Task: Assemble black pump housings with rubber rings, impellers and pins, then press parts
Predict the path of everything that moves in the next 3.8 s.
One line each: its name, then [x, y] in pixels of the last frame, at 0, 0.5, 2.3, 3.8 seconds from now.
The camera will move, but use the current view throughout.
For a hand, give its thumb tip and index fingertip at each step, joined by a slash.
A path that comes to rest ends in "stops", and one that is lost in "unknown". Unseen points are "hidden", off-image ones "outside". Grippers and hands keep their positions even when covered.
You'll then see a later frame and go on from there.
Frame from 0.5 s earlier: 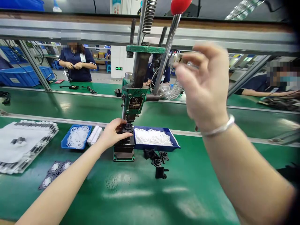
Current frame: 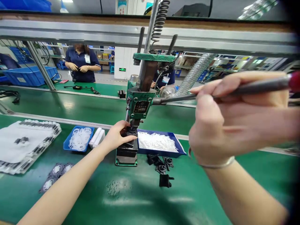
press lever with red knob: [225, 92] [264, 44] hidden hidden
black pump cover with nozzle: [168, 162] [168, 162] [168, 162] [139, 198]
left hand: [136, 138]/[131, 129] [135, 138]/[131, 130] [179, 217]/[186, 218] [130, 219]/[129, 191]

